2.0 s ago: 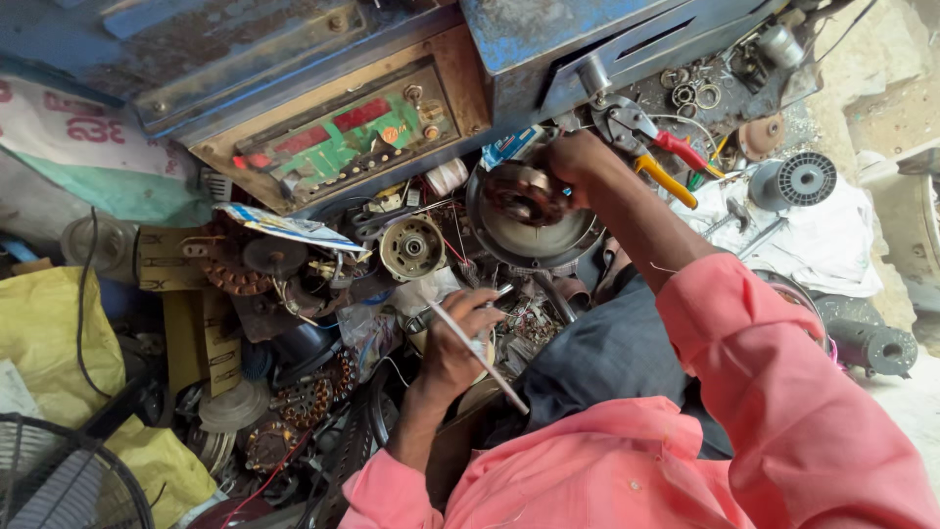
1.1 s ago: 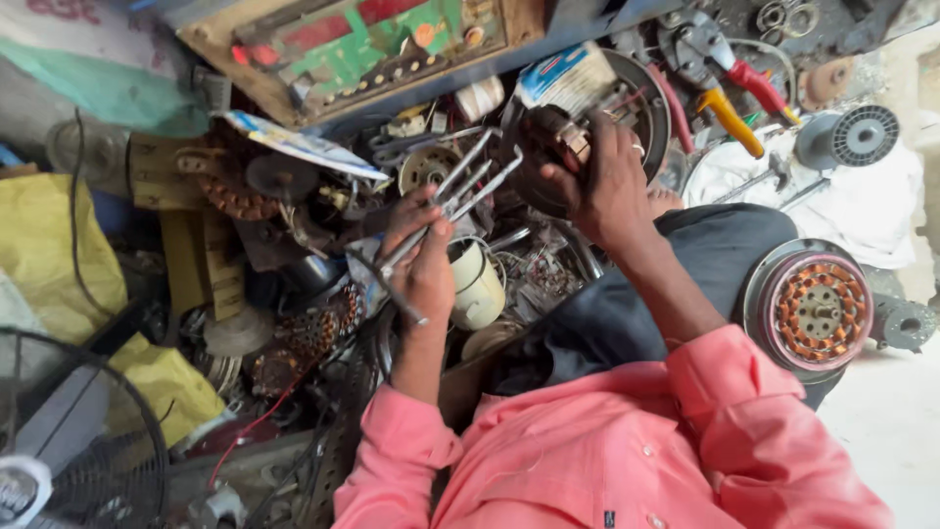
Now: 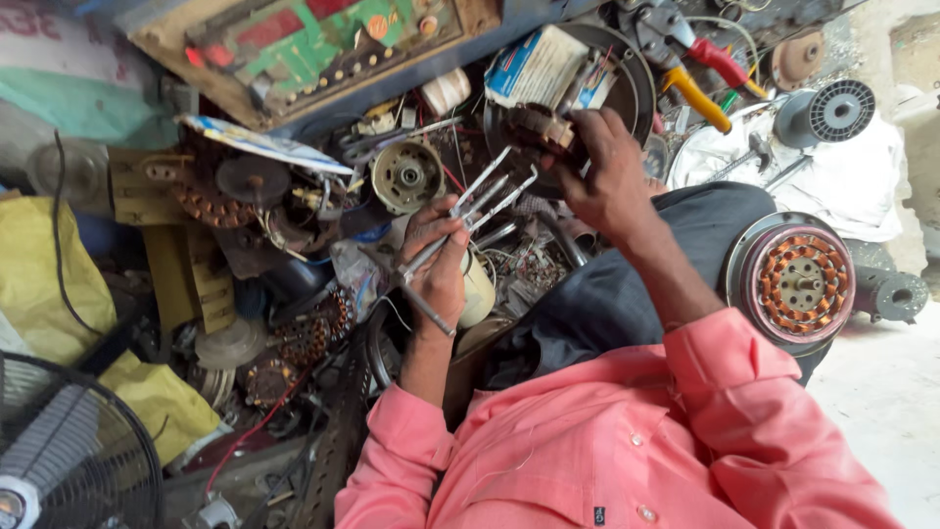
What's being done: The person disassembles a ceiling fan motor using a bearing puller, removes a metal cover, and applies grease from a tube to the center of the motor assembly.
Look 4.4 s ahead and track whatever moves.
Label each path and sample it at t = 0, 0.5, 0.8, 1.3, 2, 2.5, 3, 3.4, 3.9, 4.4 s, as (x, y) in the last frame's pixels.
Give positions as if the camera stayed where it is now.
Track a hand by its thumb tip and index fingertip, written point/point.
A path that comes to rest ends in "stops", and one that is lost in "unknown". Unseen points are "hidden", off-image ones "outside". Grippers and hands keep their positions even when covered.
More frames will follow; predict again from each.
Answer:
metal bearing puller: (458, 220) (487, 201) (552, 147) (656, 53) (664, 50) (666, 47) (676, 47) (686, 48) (673, 62) (681, 64)
small brown motor stator with shaft: (543, 129) (712, 50) (718, 30) (723, 7) (724, 12) (724, 12) (724, 12) (724, 12) (724, 12) (738, 11)
left hand: (462, 232)/(457, 224) (493, 218)/(489, 209) (551, 169)/(552, 155) (657, 81)/(664, 63) (670, 69)/(675, 52) (594, 126)/(589, 74) (607, 100)/(634, 71) (620, 102)/(650, 77) (640, 119)/(678, 62) (686, 76)/(698, 47)
right hand: (551, 163)/(569, 116) (725, 68)/(740, 33) (730, 33)/(751, 4) (745, 32)/outside (748, 8)/outside (756, 21)/outside (763, 30)/outside (770, 28)/outside (731, 22)/(681, 17) (734, 4)/(703, 5)

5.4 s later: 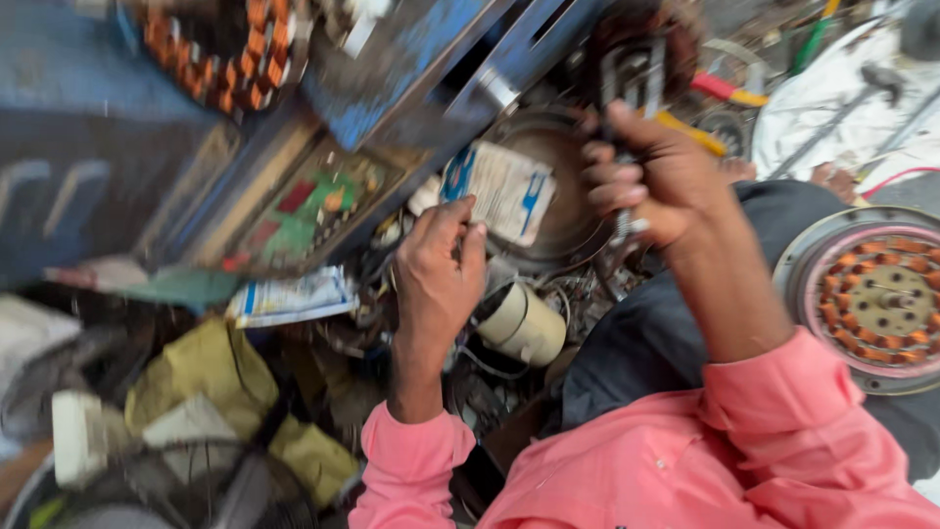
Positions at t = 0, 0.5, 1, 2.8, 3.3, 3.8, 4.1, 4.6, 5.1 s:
metal bearing puller: (627, 140) (658, 144) (642, 171) (564, 168) (580, 194) (598, 223) (610, 242) (605, 220) (584, 237)
small brown motor stator with shaft: (643, 44) (646, 61) (639, 88) (612, 83) (552, 153) (491, 224) (655, 147) (603, 139) (573, 162)
grey metal pipe: (911, 125) (911, 125) (911, 125) (911, 125) outside outside outside (744, 296) (736, 236)
left hand: (478, 228)/(472, 200) (439, 318)/(429, 300) (472, 288)/(460, 262) (541, 272)/(547, 258) unknown
right hand: (619, 113)/(602, 135) (689, 90)/(632, 128) (660, 128)/(614, 158) outside (923, 152)/outside outside outside (735, 278)/(724, 251) (694, 211)/(674, 191)

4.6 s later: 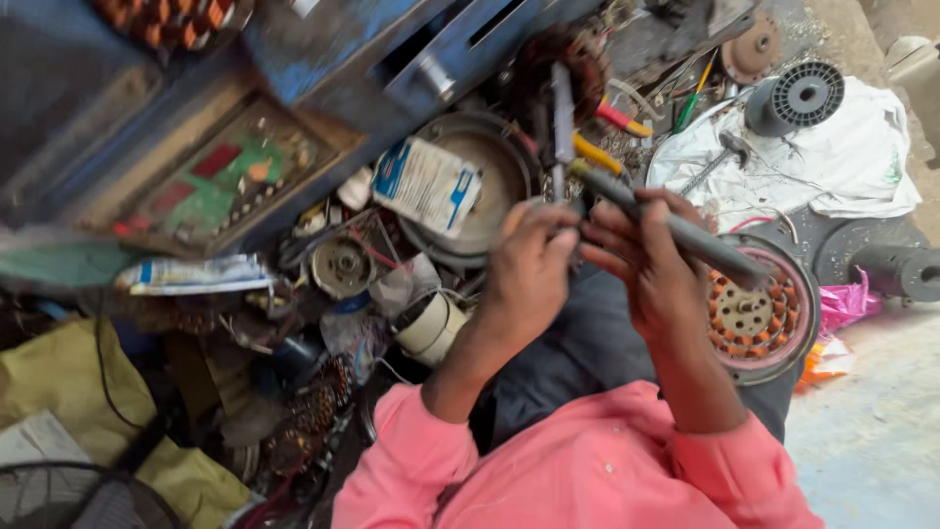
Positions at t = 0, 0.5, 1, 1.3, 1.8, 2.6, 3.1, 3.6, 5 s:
metal bearing puller: (562, 147) (547, 156) (573, 108) (590, 222) (560, 153) (538, 161) (539, 166) (545, 163) (530, 161)
small brown motor stator with shaft: (560, 76) (533, 92) (560, 76) (561, 73) (562, 69) (569, 75) (563, 75) hidden hidden
grey metal pipe: (668, 223) (662, 173) (637, 159) (682, 17) (446, 276) (526, 131) (572, 107) (609, 85) (573, 85)
left hand: (565, 234)/(566, 216) (563, 223)/(569, 198) (641, 176)/(654, 132) (623, 87)/(626, 41) (395, 178)/(451, 167) (474, 200)/(482, 129) (508, 139)/(568, 78) (530, 145)/(587, 81) (482, 137)/(534, 89)
right hand: (662, 206)/(648, 194) (628, 151)/(607, 144) (576, 175)/(589, 147) (586, 173)/(615, 131) (573, 134)/(560, 164) (553, 152)/(517, 167) (541, 153)/(523, 162) (546, 155)/(521, 170) (535, 151)/(507, 152)

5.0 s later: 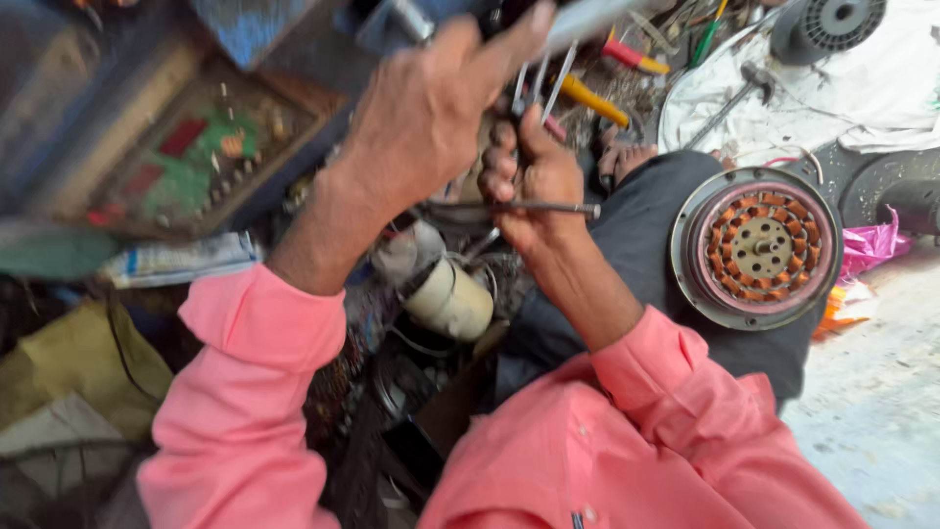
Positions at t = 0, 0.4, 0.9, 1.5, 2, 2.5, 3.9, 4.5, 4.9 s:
metal bearing puller: (529, 115) (534, 106) (524, 112) (526, 110) (521, 101) (515, 99) (518, 114) (512, 108) (517, 106)
small brown motor stator with shaft: hidden (551, 0) (558, 9) (559, 11) (560, 26) hidden (568, 21) stops
left hand: (466, 94)/(522, 31) (494, 102)/(536, 15) unknown
right hand: (534, 103)/(502, 105) (536, 105)/(511, 121) (534, 109)/(500, 108) (539, 103)/(510, 103) (547, 90)/(519, 94) (546, 15)/(528, 21) (555, 50)/(528, 39) (553, 47)/(524, 39) (548, 45)/(519, 40)

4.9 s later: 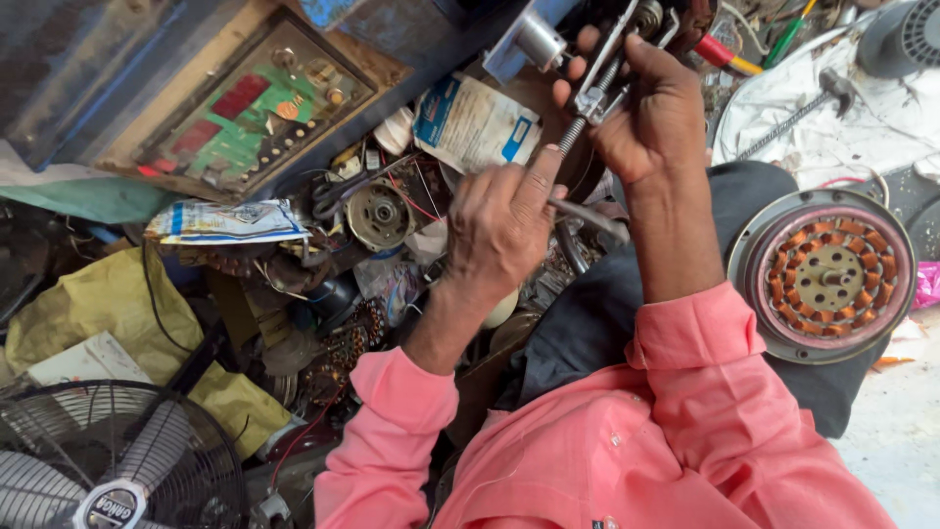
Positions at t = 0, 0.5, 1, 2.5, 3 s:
metal bearing puller: (590, 103) (621, 97) (634, 96) (636, 113) (633, 113)
grey metal pipe: hidden hidden hidden (611, 42) (663, 15)
left hand: (558, 194)/(554, 152) (590, 217)/(566, 150) unknown
right hand: (633, 41)/(602, 32) (616, 69)/(596, 71) (644, 97)/(595, 110) (643, 119)/(603, 127) (635, 112)/(606, 123)

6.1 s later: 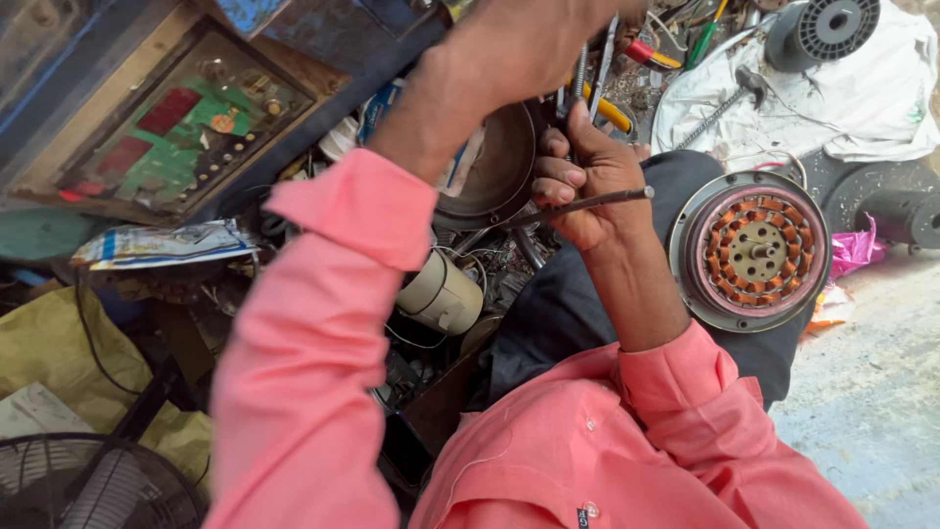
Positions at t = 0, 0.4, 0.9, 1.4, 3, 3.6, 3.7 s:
metal bearing puller: (576, 103) (591, 114) (592, 126) (587, 120) (571, 111) (569, 107) (566, 101)
left hand: (583, 41)/(614, 22) (593, 74)/(620, 43) (599, 78)/(621, 51) (593, 89)/(613, 66) (575, 192)/(591, 170) (555, 199)/(550, 170) (556, 208)/(537, 175)
right hand: (590, 103)/(567, 132) (643, 139)/(583, 138) (638, 189)/(559, 189) (649, 60)/(603, 75) (604, 31)/(574, 49) (619, 36)/(579, 37) (625, 25)/(580, 31)

